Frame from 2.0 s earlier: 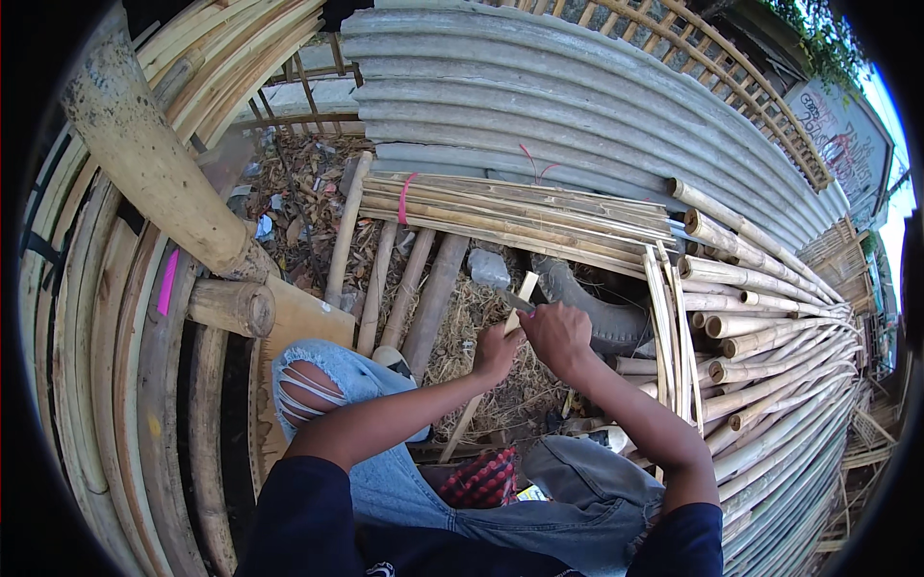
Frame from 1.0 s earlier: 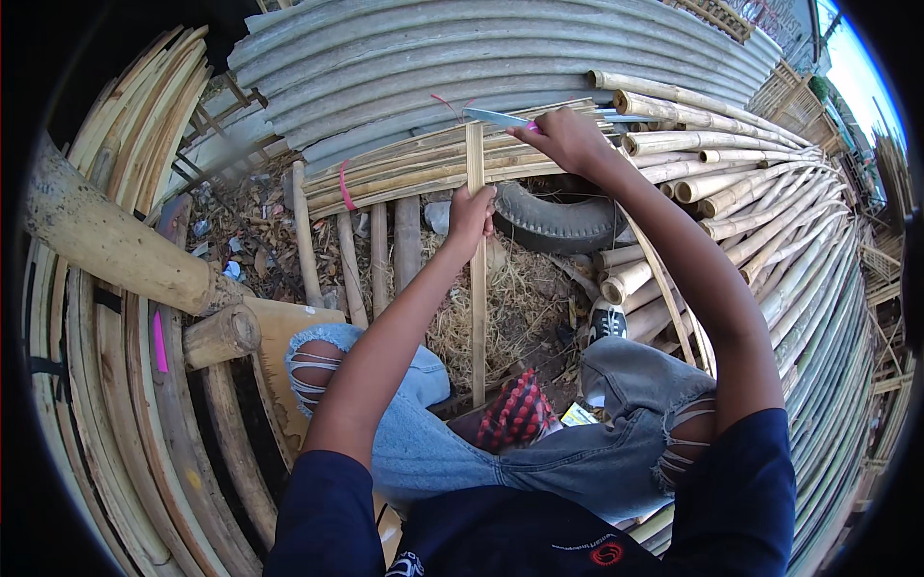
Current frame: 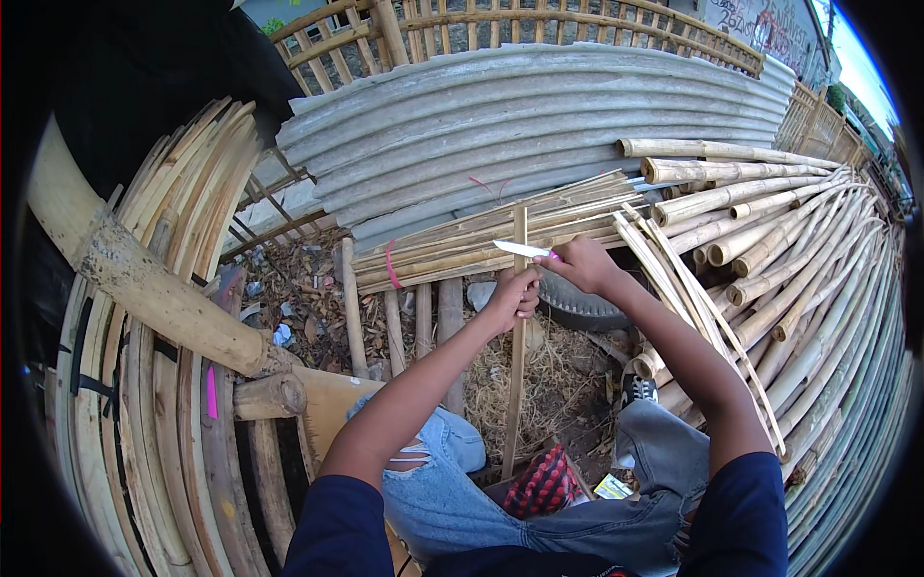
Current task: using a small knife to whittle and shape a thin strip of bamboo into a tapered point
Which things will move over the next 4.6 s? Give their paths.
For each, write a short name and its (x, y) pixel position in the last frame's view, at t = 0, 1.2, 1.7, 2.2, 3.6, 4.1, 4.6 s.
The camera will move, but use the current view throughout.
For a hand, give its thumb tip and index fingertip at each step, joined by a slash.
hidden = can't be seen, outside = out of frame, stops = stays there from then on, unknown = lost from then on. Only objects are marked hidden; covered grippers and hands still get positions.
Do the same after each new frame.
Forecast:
thin flat bamboo strip: (520, 340) (525, 348) (521, 344) (522, 342) (532, 357) (532, 364) (530, 370)
small knife with pink handle: (541, 252) (552, 224) (549, 232) (573, 231) (551, 264) (553, 291) (556, 260)
left hand: (540, 272)/(532, 283) (547, 281)/(537, 292) (537, 282)/(528, 291) (540, 280)/(528, 291) (561, 301)/(549, 304) (561, 314)/(551, 315) (554, 316)/(546, 317)
right hand: (539, 259)/(568, 266) (547, 234)/(572, 249) (546, 247)/(570, 259) (572, 233)/(593, 241) (554, 271)/(581, 275) (571, 299)/(584, 294) (568, 279)/(580, 283)

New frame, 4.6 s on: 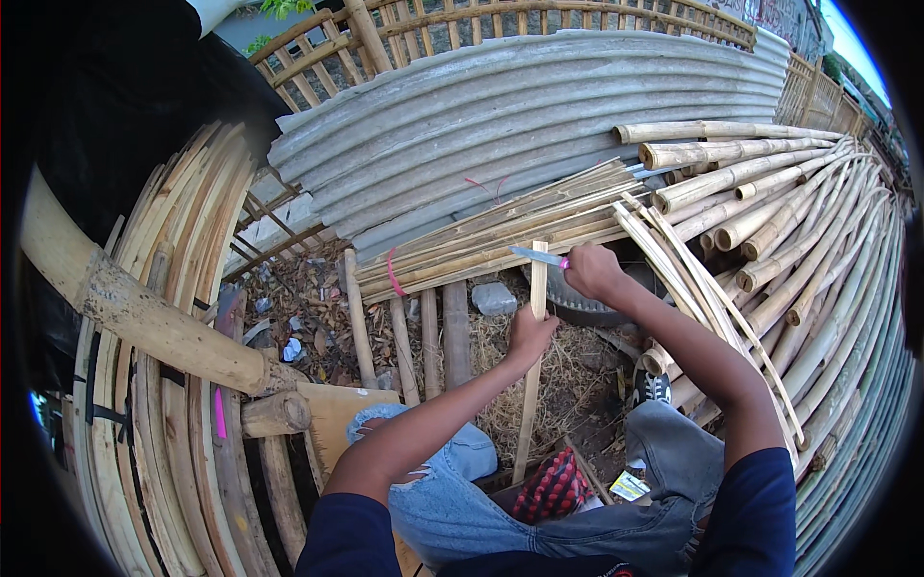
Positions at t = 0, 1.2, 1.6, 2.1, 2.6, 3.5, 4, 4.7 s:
small knife with pink handle: (553, 260) (557, 265) (592, 218) (556, 277) (539, 272) (535, 286) (587, 199) (544, 293)
right hand: (566, 279)/(580, 281) (572, 282)/(583, 285) (594, 241)/(603, 246) (568, 291)/(580, 293) (560, 273)/(570, 276) (554, 287)/(565, 286) (594, 216)/(602, 225) (565, 294)/(575, 294)

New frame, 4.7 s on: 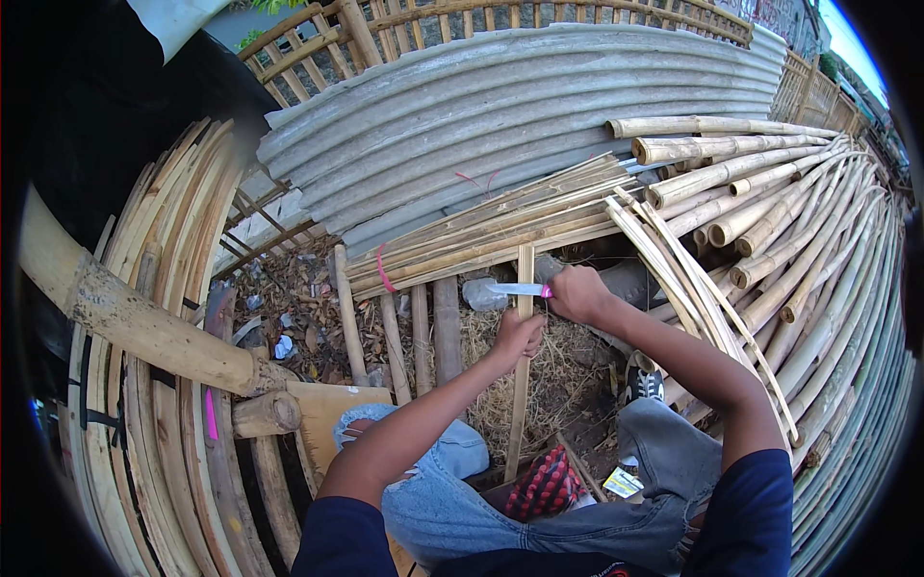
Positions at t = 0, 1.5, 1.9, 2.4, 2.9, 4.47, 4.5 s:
small knife with pink handle: (534, 290) (520, 301) (524, 270) (521, 292) (548, 278) (519, 279) (517, 277)
left hand: (544, 320)/(533, 323) (529, 319)/(518, 320) (529, 320)/(520, 318) (533, 319)/(524, 319) (544, 319)/(535, 321) (531, 307)/(519, 310) (533, 308)/(521, 312)
right hand: (555, 290)/(566, 291) (542, 295)/(551, 294) (538, 290)/(547, 291) (539, 285)/(550, 288) (561, 278)/(569, 277) (539, 285)/(549, 283) (540, 273)/(551, 273)

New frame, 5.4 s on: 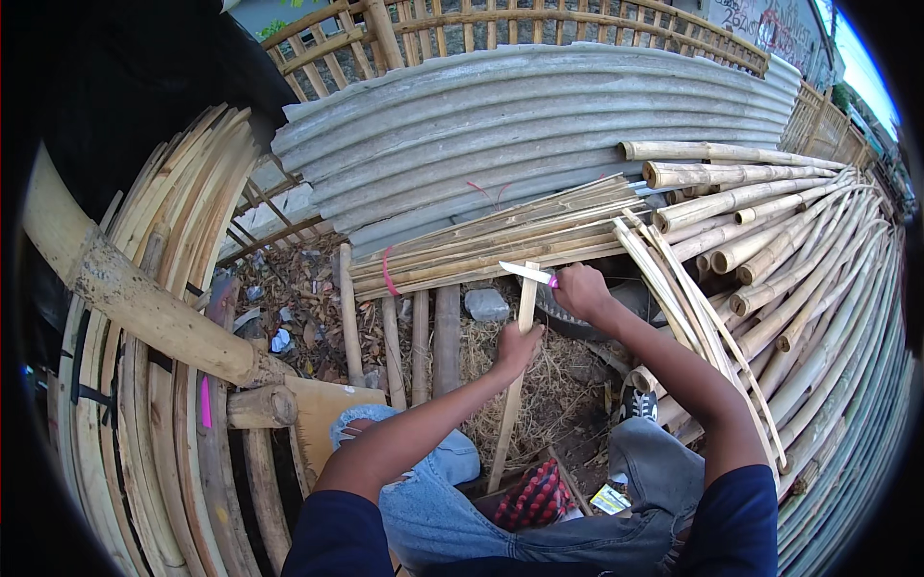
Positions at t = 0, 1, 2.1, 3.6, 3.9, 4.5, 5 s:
small knife with pink handle: (543, 277) (550, 273) (568, 263) (544, 306) (544, 310) (543, 290) (547, 302)
left hand: (543, 328)/(537, 340) (539, 335)/(527, 333) (538, 346)/(529, 336) (522, 309)/(543, 330) (522, 310)/(542, 331) (520, 300)/(531, 336) (535, 312)/(545, 338)
right hand: (556, 296)/(568, 296) (563, 289)/(571, 293) (582, 280)/(591, 284) (562, 315)/(570, 315) (563, 318)/(570, 318) (561, 295)/(571, 298) (564, 309)/(573, 311)

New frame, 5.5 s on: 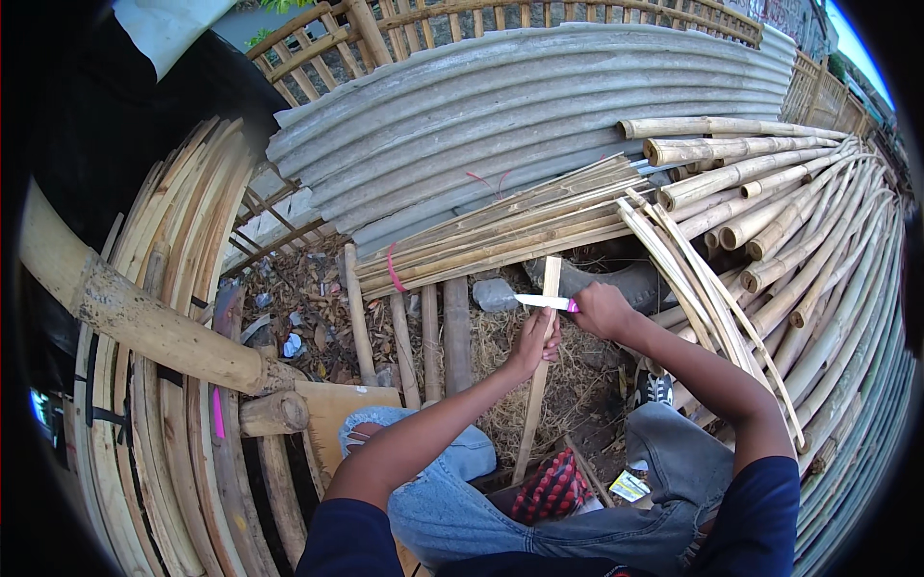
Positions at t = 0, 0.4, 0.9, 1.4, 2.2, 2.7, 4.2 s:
small knife with pink handle: (560, 303) (553, 291) (552, 308) (580, 241) (566, 252) (558, 275) (541, 312)
left hand: (546, 305)/(555, 328) (537, 294)/(541, 326) (556, 308)/(548, 328) (571, 322)/(559, 329) (565, 326)/(552, 330) (558, 327)/(546, 325) (548, 330)/(541, 328)
right hand: (578, 311)/(585, 311) (572, 297)/(582, 297) (572, 310)/(581, 309) (592, 255)/(599, 260) (582, 261)/(591, 265) (576, 283)/(585, 284) (555, 320)/(561, 318)

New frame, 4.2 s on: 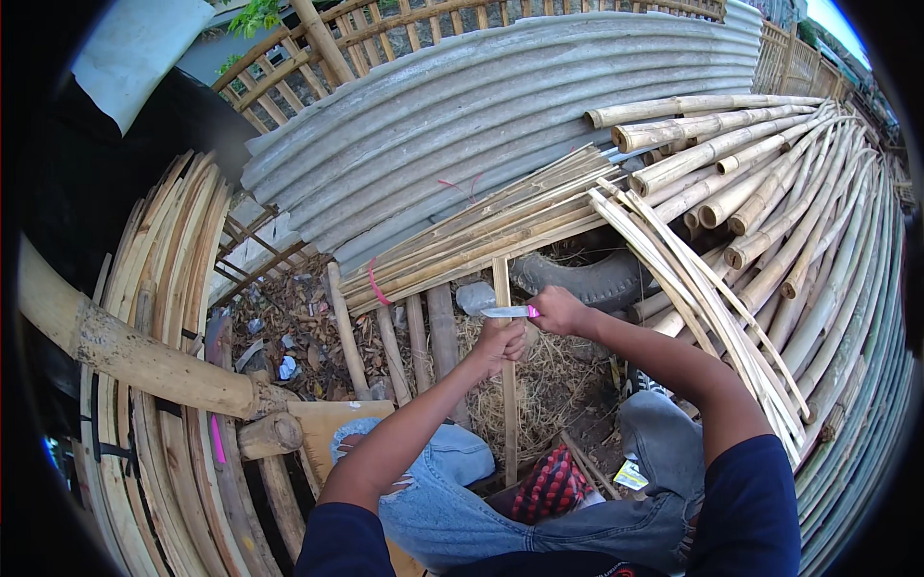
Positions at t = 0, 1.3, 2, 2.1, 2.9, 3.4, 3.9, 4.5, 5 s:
small knife with pink handle: (520, 312) (524, 297) (518, 314) (522, 285) (514, 317) (514, 289) (521, 281) (524, 259) (546, 298)
right hand: (535, 319)/(541, 316) (533, 305)/(539, 302) (531, 315)/(536, 310) (530, 306)/(536, 302) (531, 307)/(536, 301) (530, 295)/(537, 291) (537, 303)/(546, 300) (539, 282)/(549, 279) (560, 298)/(568, 297)

